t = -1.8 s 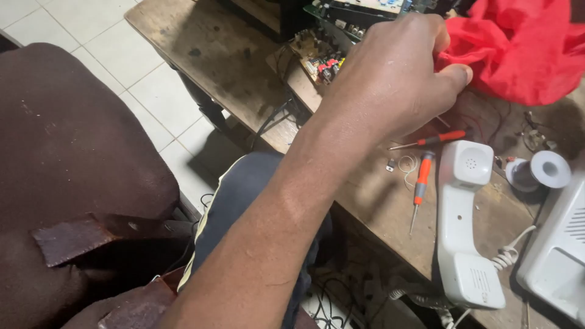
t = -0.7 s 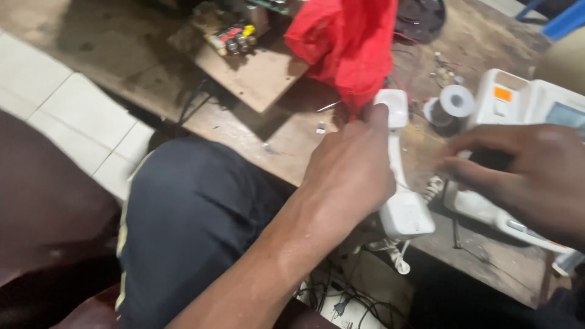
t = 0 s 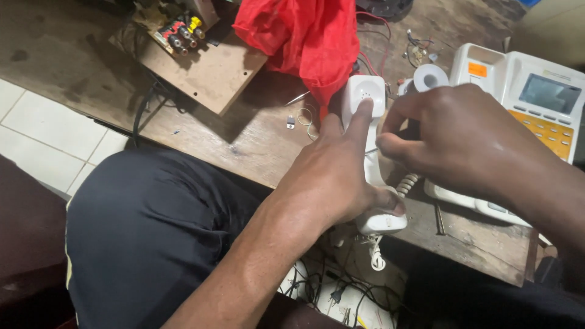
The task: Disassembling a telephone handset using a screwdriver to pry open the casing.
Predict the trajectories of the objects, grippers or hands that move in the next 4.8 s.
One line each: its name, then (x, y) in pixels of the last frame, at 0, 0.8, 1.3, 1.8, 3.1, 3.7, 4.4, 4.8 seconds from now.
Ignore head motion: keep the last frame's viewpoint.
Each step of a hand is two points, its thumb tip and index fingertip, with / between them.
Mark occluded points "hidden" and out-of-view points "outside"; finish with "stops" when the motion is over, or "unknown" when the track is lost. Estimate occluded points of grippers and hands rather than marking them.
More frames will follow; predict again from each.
white telephone handset: (372, 155) (366, 158) (366, 160) (366, 162) stops
black-handled screwdriver: (407, 135) (373, 152) (386, 147) (399, 141) hidden hidden hidden hidden
left hand: (402, 208)/(366, 101) (400, 218)/(366, 96) (400, 217)/(371, 97) (384, 216)/(382, 107) (397, 216)/(363, 91) (393, 221)/(381, 97) (400, 219)/(375, 88) (402, 221)/(389, 97)
right hand: (390, 141)/(390, 152) (383, 151)/(421, 161) (367, 143)/(407, 165) (371, 145)/(388, 137) (388, 153)/(407, 140) (402, 159)/(390, 138) (411, 167)/(386, 146) (378, 146)/(390, 127)

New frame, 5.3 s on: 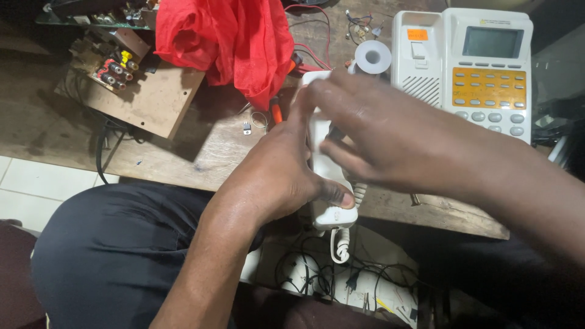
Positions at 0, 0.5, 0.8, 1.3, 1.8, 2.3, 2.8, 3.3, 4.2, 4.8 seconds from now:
black-handled screwdriver: (336, 133) (324, 131) (318, 129) (307, 127) (315, 116) (343, 119) (343, 120) (341, 133) (335, 138) (328, 141)
left hand: (352, 204)/(325, 88) (352, 206)/(300, 86) (351, 204)/(300, 85) (347, 202)/(314, 90) (345, 207)/(306, 81) (347, 203)/(300, 86) (348, 205)/(300, 87) (348, 204)/(299, 87) (347, 204)/(299, 86) (346, 201)/(303, 84)
right hand: (322, 152)/(305, 116) (379, 146)/(348, 148) (333, 141)/(340, 128) (317, 152)/(350, 137) (311, 144)/(330, 138) (338, 141)/(333, 124) (340, 142)/(336, 127) (358, 149)/(343, 147) (322, 122)/(357, 104) (340, 143)/(322, 119)

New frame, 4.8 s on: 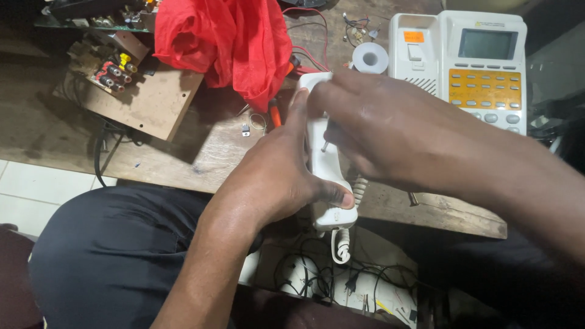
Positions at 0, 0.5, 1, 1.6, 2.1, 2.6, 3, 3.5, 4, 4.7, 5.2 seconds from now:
white telephone handset: (324, 153) (324, 152) (324, 152) (326, 152) (336, 156) (326, 153) (327, 148) (326, 101) (333, 93) (345, 93) (350, 94)
black-handled screwdriver: (327, 142) (338, 132) (340, 133) (366, 113) (365, 114) (344, 138) (357, 141) stops
white coiled handset cord: (359, 190) (359, 190) (359, 190) (359, 190) (359, 190) (359, 190) (359, 190) (352, 216) (359, 217) (356, 212) (359, 210)
small metal screw: hidden (324, 149) (324, 149) (266, 139) stops
left hand: (346, 202)/(302, 86) (351, 201)/(301, 88) (348, 204)/(300, 88) (349, 192)/(303, 90) (317, 155)/(316, 158) (291, 113)/(275, 144) (282, 123)/(279, 129) (352, 137)/(339, 104) (354, 130)/(358, 97) (372, 160)/(360, 74) (384, 147)/(361, 59)
right hand: (339, 144)/(322, 120) (350, 147)/(318, 128) (327, 128)/(347, 115) (353, 122)/(345, 109) (373, 116)/(380, 112) (334, 147)/(359, 162) (325, 193)/(350, 163) (352, 151)/(338, 149) (372, 171)/(341, 143) (370, 197)/(357, 139) (372, 193)/(357, 137)

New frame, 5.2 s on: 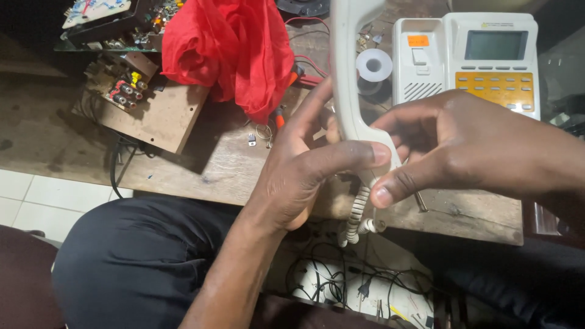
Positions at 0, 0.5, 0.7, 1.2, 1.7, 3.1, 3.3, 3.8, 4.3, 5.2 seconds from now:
white telephone handset: (348, 101) (315, 96) (299, 129) (326, 140) (341, 157) (371, 185) (371, 184) (354, 185) (297, 168) (239, 170)
black-handled screwdriver: (353, 148) (353, 148) (353, 148) (353, 148) (353, 148) (353, 148) (353, 148) (353, 148) (353, 148) (375, 144)
white coiled handset cord: (356, 218) (365, 189) (353, 197) (362, 190) (364, 184) (345, 221) (346, 218) (337, 232) (355, 199) (341, 209)
left hand: (378, 155)/(358, 66) (321, 116)/(321, 100) (329, 91)/(325, 82) (325, 147)/(339, 121) (331, 105)/(361, 120) (349, 176)/(368, 151) (333, 182)/(371, 127) (351, 142)/(363, 113) (278, 111)/(294, 111) (119, 90)/(204, 90)
right hand: (372, 199)/(359, 142) (386, 124)/(386, 127) (347, 134)/(373, 141) (352, 125)/(356, 114) (359, 112)/(362, 118) (338, 167)/(378, 115) (329, 164)/(379, 112) (355, 99)/(366, 127) (357, 139)/(347, 136) (370, 136)/(370, 125)

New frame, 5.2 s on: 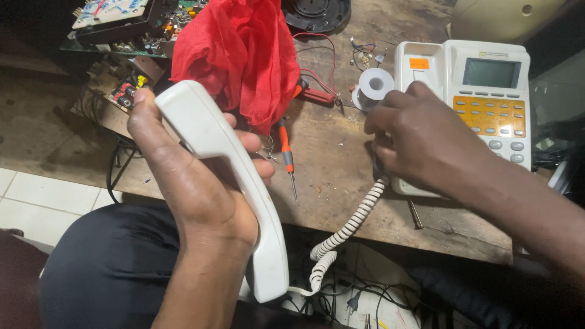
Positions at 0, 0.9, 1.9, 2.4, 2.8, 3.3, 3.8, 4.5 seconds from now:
white telephone handset: (245, 183) (241, 177) (315, 182) (315, 180) (321, 186) (358, 230) (346, 212) (313, 186)
black-handled screwdriver: (378, 163) (379, 138) stops
orange and grey precision screwdriver: (287, 157) hidden hidden hidden hidden (281, 167) (300, 109) (363, 209)
white coiled handset cord: (347, 228) (324, 240) (373, 209) (373, 208) (367, 203) (374, 193) (370, 197) (357, 245)
left hand: (135, 100)/(216, 102) (141, 90)/(202, 89) (271, 97)/(295, 102) (270, 91)/(295, 97) (312, 125)/(308, 122) (351, 187)/(349, 201) (361, 151)/(337, 157) (290, 101)/(298, 111)
right hand: (371, 153)/(371, 143) (282, 171)/(282, 159) unknown

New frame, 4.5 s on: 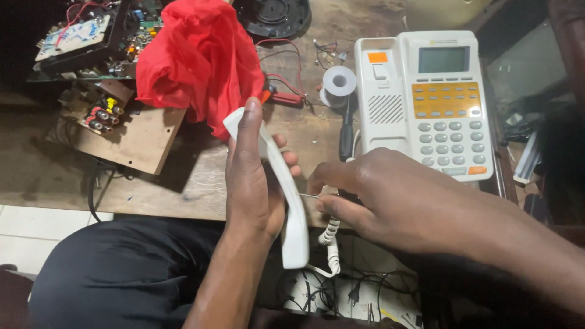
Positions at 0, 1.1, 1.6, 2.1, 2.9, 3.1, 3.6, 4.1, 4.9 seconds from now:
white telephone handset: (283, 183) (284, 183) (281, 183) (284, 183) (279, 186) (279, 184) (296, 177) (293, 167) (300, 149)
orange and grey precision screwdriver: (320, 197) (303, 195) (307, 195) (303, 190) (298, 198) (298, 198) (306, 187) (313, 177) (328, 170)
white coiled handset cord: (330, 234) (329, 259) (327, 243) (337, 247) (329, 247) (329, 245) (339, 228) (336, 230) (350, 243)
left hand: (248, 105)/(263, 114) (259, 114)/(256, 116) (247, 117)/(256, 114) (258, 120)/(242, 123) (265, 123)/(259, 118) (254, 117)/(258, 113) (301, 127)/(278, 120) (305, 148)/(272, 135) (320, 139)/(282, 116)
right hand: (326, 203)/(317, 198) (319, 209)/(320, 222) (305, 201)/(297, 209) (312, 194)/(327, 216) (296, 202)/(297, 213) (297, 203)/(300, 210) (324, 192)/(324, 201) (317, 175)/(311, 194) (335, 180)/(348, 181)

